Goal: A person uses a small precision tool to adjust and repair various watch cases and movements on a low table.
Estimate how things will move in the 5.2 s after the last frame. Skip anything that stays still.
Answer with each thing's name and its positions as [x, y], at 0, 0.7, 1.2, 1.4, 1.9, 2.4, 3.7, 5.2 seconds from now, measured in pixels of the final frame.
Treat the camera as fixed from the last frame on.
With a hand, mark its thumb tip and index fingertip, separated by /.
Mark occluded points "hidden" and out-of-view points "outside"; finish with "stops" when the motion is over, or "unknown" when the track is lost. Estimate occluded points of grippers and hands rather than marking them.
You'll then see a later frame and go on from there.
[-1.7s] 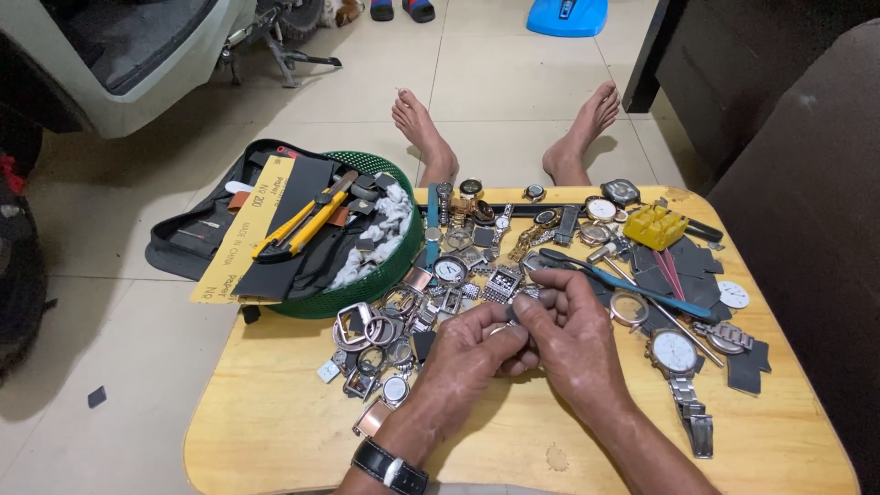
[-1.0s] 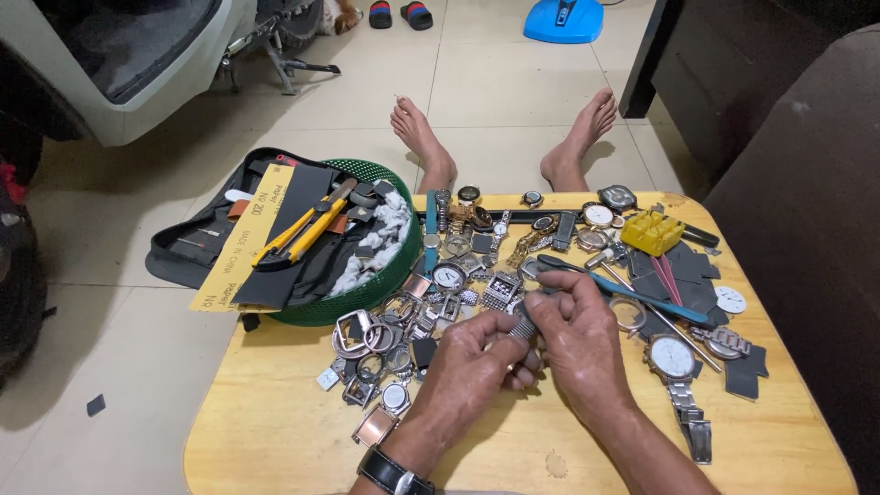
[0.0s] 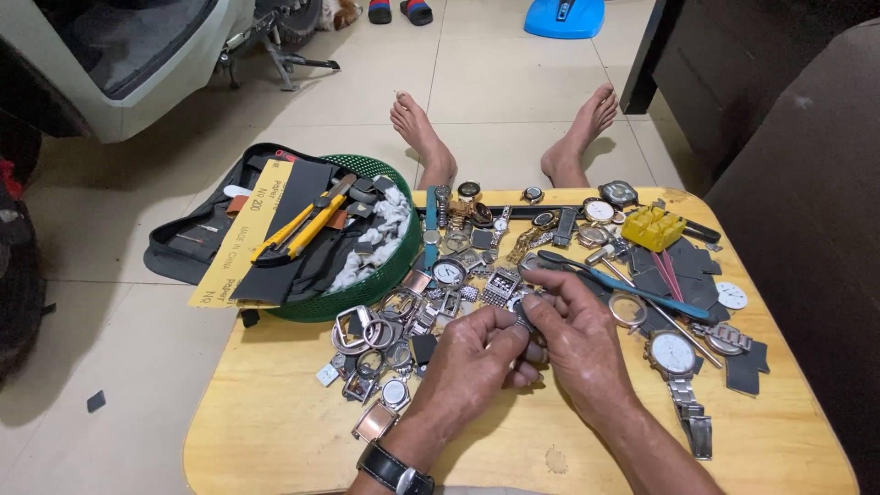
silver metal-link wristwatch: [520, 327] [521, 331] [515, 335] [519, 332] [523, 337] [511, 341] [521, 340] [505, 341]
left hand: [521, 333]/[532, 343] [524, 340]/[533, 345] [516, 332]/[527, 338] [517, 336]/[530, 340] [522, 347]/[538, 344] [518, 329]/[532, 332] [521, 349]/[538, 339] [523, 342]/[530, 313]
right hand: [528, 306]/[524, 275] [527, 301]/[536, 280] [520, 308]/[525, 289] [523, 302]/[536, 296] [529, 299]/[541, 279] [519, 315]/[529, 278] [526, 303]/[540, 276] [508, 317]/[518, 287]

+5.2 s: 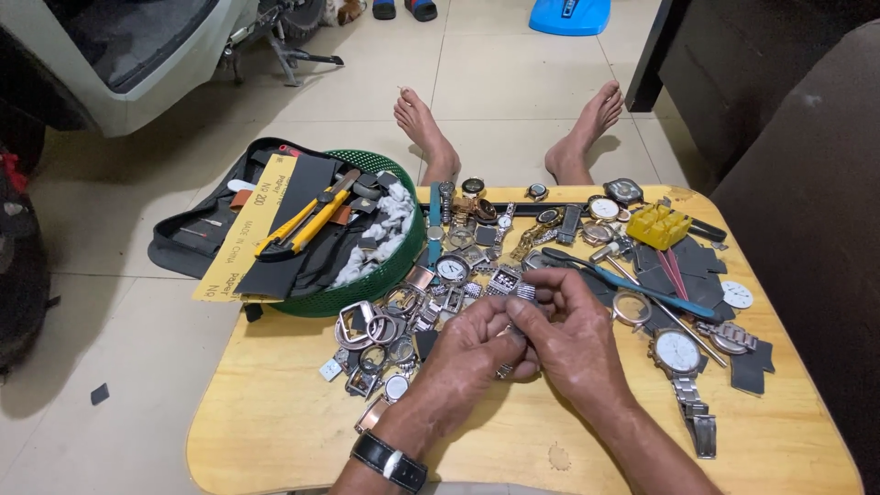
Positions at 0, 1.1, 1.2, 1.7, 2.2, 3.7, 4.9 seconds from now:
silver metal-link wristwatch: [509, 337] [527, 333] [519, 335] [526, 334] [520, 336] [526, 327] [518, 328]
small dark sandpaper piece: hidden [548, 289] [548, 289] [547, 289] [531, 303] [544, 294] [525, 303]
left hand: [528, 338]/[535, 309] [524, 353]/[541, 325] [526, 345]/[543, 315] [526, 353]/[545, 332] [523, 354]/[541, 325] stops
right hand: [512, 313]/[522, 283] [540, 290]/[547, 276] [522, 302]/[544, 271] [537, 292]/[551, 276] [527, 298]/[544, 275] [538, 293]/[542, 279] [522, 301]/[529, 276]

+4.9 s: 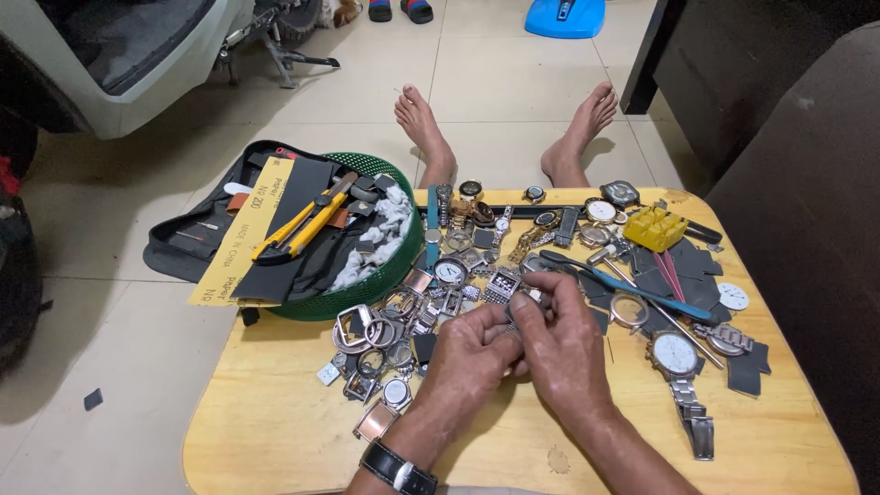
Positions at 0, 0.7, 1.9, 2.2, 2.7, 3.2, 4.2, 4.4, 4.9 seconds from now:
silver metal-link wristwatch: [514, 330] [506, 334] [515, 328] [519, 328] [514, 324] [519, 327] [508, 319] [514, 313] [521, 311]
small dark sandpaper piece: [521, 305] [531, 305] [541, 298] [546, 299] [543, 302] [544, 292] [553, 292] [529, 294] [540, 284]
left hand: [524, 341]/[532, 326] [521, 337]/[527, 317] [524, 341]/[529, 322] [525, 344]/[527, 319] [522, 336]/[524, 310] [522, 345]/[530, 317] [512, 317]/[515, 308] [511, 308]/[525, 297] [522, 318]/[532, 293]
right hand: [518, 303]/[525, 278] [515, 310]/[531, 300] [521, 292]/[537, 278] [526, 292]/[539, 279] [522, 298]/[531, 285] [533, 288]/[544, 277] [541, 296]/[555, 275] [521, 295]/[522, 275] [529, 285]/[541, 268]

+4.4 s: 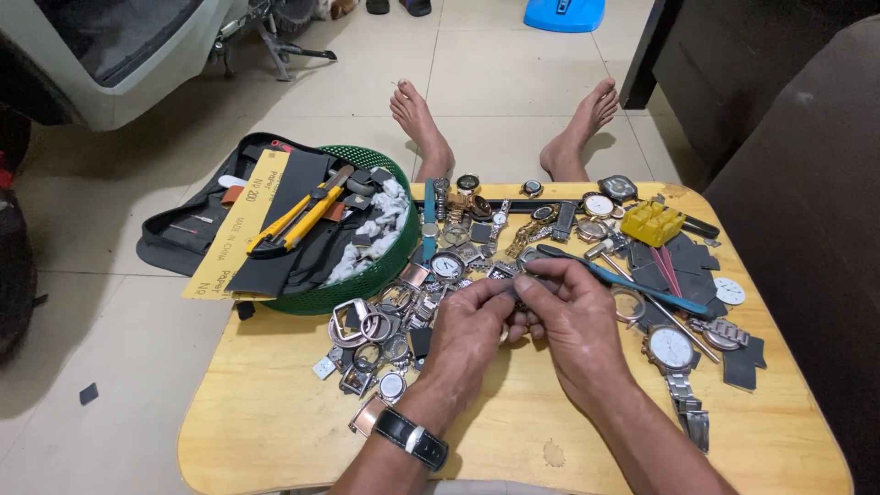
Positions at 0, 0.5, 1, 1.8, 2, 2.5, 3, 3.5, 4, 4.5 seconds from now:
silver metal-link wristwatch: [514, 305] [522, 303] [525, 310] [526, 321] [525, 320] [523, 317] [522, 320] [524, 319] [516, 323] [522, 318]
small dark sandpaper piece: [529, 286] [541, 277] [548, 282] [543, 284] [544, 284] [540, 284] [536, 283] [539, 279] [528, 287] [538, 279]
left hand: [511, 300]/[525, 290] [523, 310]/[532, 286] [527, 318]/[537, 306] [520, 314]/[530, 326] [519, 313]/[533, 324] [515, 315]/[532, 315] [517, 313]/[532, 309] [519, 315]/[534, 320] [514, 309]/[528, 311] [518, 317]/[531, 321]
right hand: [522, 287]/[523, 267] [530, 277]/[542, 261] [530, 276]/[541, 261] [521, 284]/[530, 265] [523, 279]/[526, 270] [522, 285]/[528, 273] [519, 287]/[531, 260] [523, 279]/[534, 263] [515, 289]/[527, 259] [525, 276]/[536, 261]

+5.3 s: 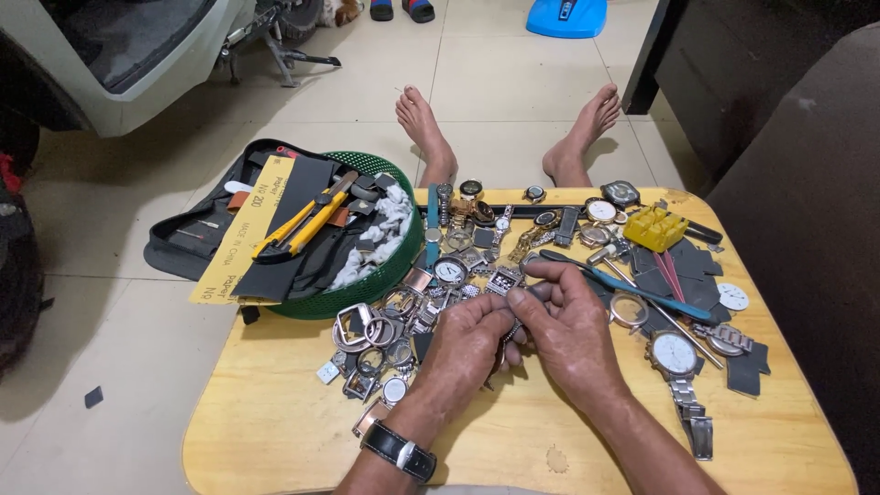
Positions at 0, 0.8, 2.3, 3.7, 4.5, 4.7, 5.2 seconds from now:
right hand: [515, 301]/[525, 271] [519, 291]/[531, 268] [521, 288]/[534, 284] [515, 293]/[524, 274] [525, 284]/[533, 273] stops

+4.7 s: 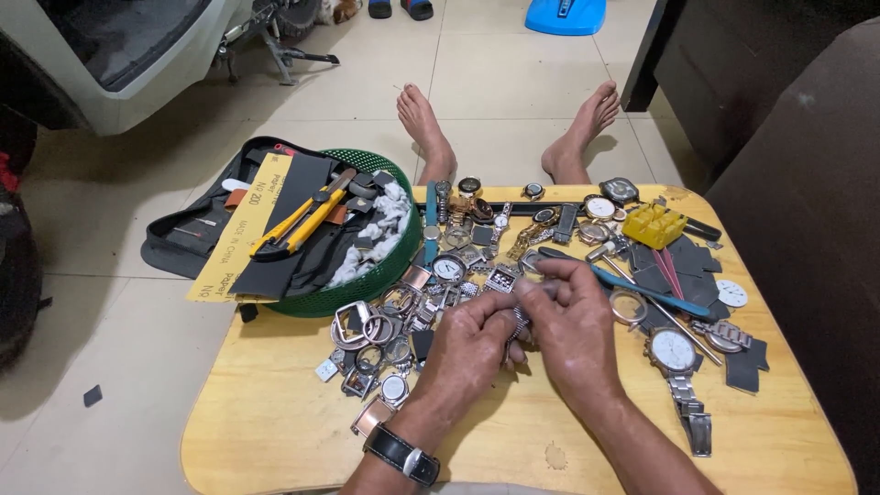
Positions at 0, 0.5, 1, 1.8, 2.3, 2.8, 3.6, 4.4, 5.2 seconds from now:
right hand: [524, 290]/[535, 268] [527, 285]/[537, 274] [523, 287]/[532, 273] [524, 290]/[530, 277] [523, 287]/[530, 272] [527, 286]/[540, 268] [521, 288]/[524, 279] [532, 280]/[539, 267] [516, 289]/[517, 281]

